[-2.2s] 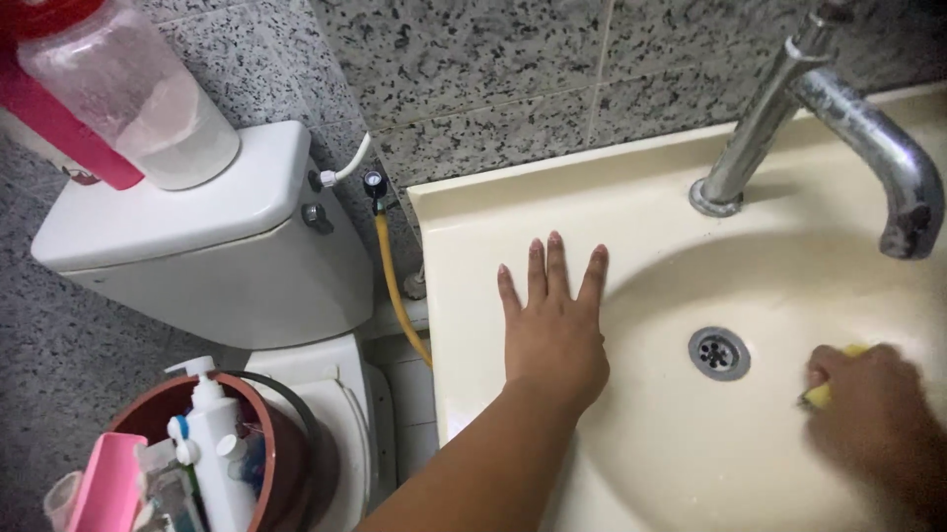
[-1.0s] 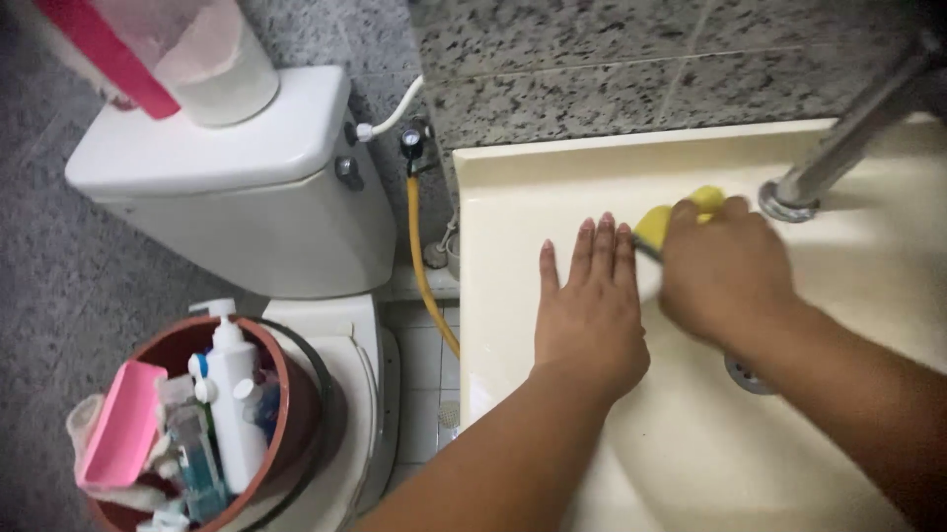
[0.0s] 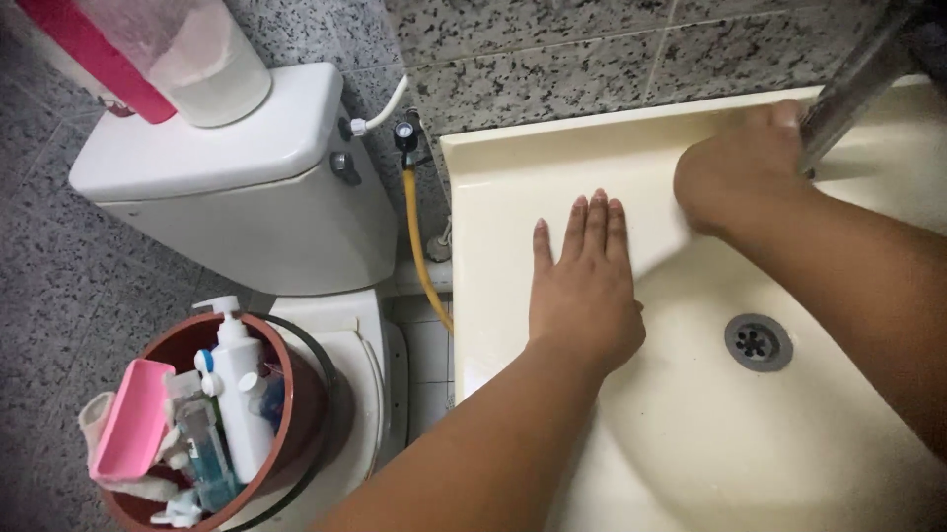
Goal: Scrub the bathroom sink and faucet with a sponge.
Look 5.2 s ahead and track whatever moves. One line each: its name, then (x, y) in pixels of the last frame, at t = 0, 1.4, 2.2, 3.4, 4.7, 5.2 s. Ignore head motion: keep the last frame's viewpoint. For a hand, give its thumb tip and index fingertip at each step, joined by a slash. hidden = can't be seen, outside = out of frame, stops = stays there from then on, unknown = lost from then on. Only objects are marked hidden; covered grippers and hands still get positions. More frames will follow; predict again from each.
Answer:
yellow sponge with green scouring side: hidden (734, 228) (692, 164) (824, 151) outside outside
left hand: (625, 300)/(609, 199) (619, 298)/(600, 195) (623, 296)/(594, 192) (674, 279)/(696, 179) (673, 237)/(680, 177) (654, 257)/(672, 179)
right hand: (722, 199)/(727, 171) (771, 260)/(735, 199) (696, 230)/(660, 174) (821, 184)/(810, 172) outside outside

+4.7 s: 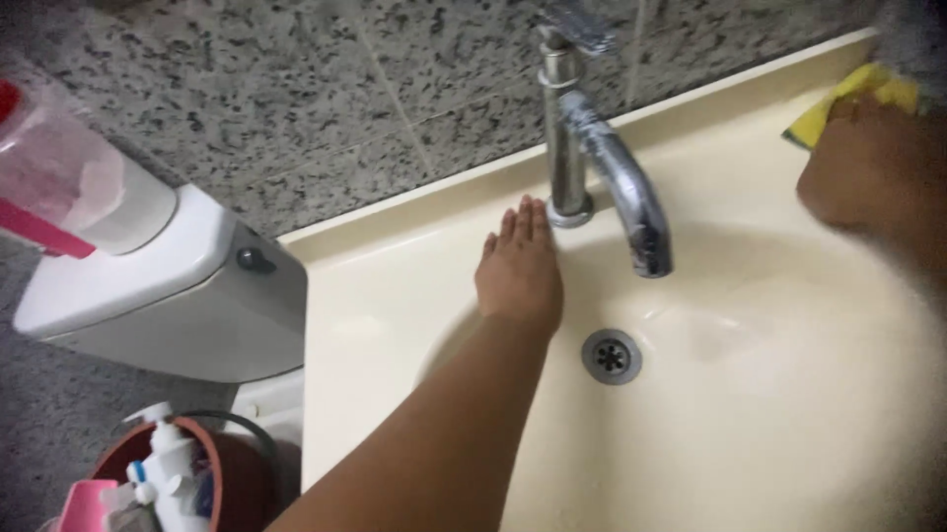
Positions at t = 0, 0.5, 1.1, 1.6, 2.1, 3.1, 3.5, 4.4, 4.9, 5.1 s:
yellow sponge with green scouring side: (849, 106) outside (911, 299) (864, 321) (831, 320) (527, 254) (476, 320) (486, 377) (811, 363) (522, 459)
left hand: (537, 248)/(536, 194) (528, 268)/(528, 198) (540, 439)/(505, 361) (491, 483)/(475, 405) (471, 452)/(456, 358) (479, 312)/(438, 254) (489, 317)/(439, 252) (461, 326)/(446, 247) (461, 321)/(452, 249) (458, 316)/(447, 244)
right hand: (866, 128)/(899, 94) outside (891, 381)/(875, 281) (848, 393)/(865, 296) (810, 384)/(816, 299) (507, 340)/(497, 265) (443, 399)/(450, 331) (504, 446)/(483, 409) (739, 429)/(748, 405) (555, 468)/(565, 462)

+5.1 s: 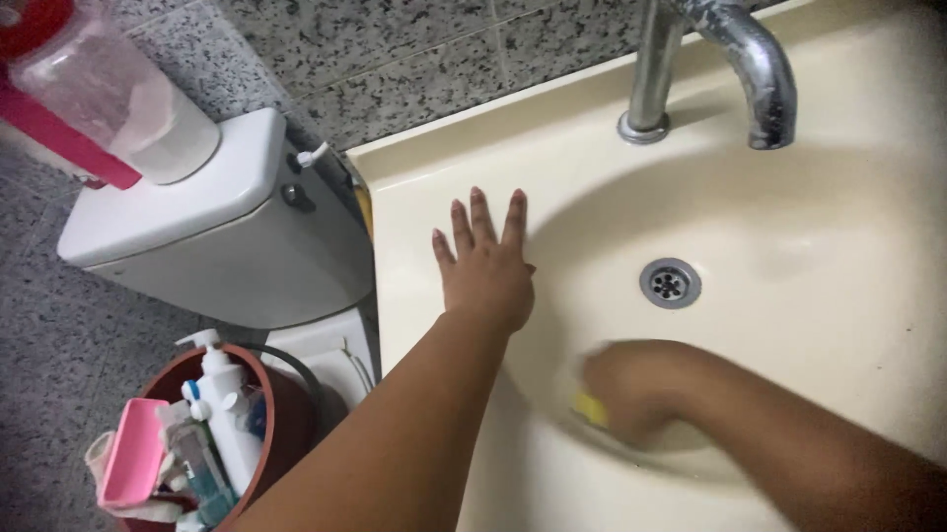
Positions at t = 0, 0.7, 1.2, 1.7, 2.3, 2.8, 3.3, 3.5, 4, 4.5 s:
yellow sponge with green scouring side: (592, 405) (770, 297) (594, 342) (880, 272) (843, 215) (623, 414) (446, 405) (418, 327) (286, 404) (302, 332)
left hand: (527, 264)/(516, 192) (526, 260)/(516, 187) (536, 263)/(522, 187) (531, 277)/(516, 203) (510, 336)/(471, 261) (496, 379)/(437, 317) (414, 393)/(451, 389) (412, 396)/(451, 402) (289, 374)/(352, 369) (243, 301)/(320, 301)
right hand: (629, 411)/(636, 408) (721, 361)/(746, 350) (581, 386)/(579, 363) (811, 341)/(830, 304) (809, 308)/(807, 242) (618, 470)/(619, 406) (475, 451)/(427, 422) (456, 374)/(400, 350) (269, 463)/(259, 426) (355, 304)/(346, 262)

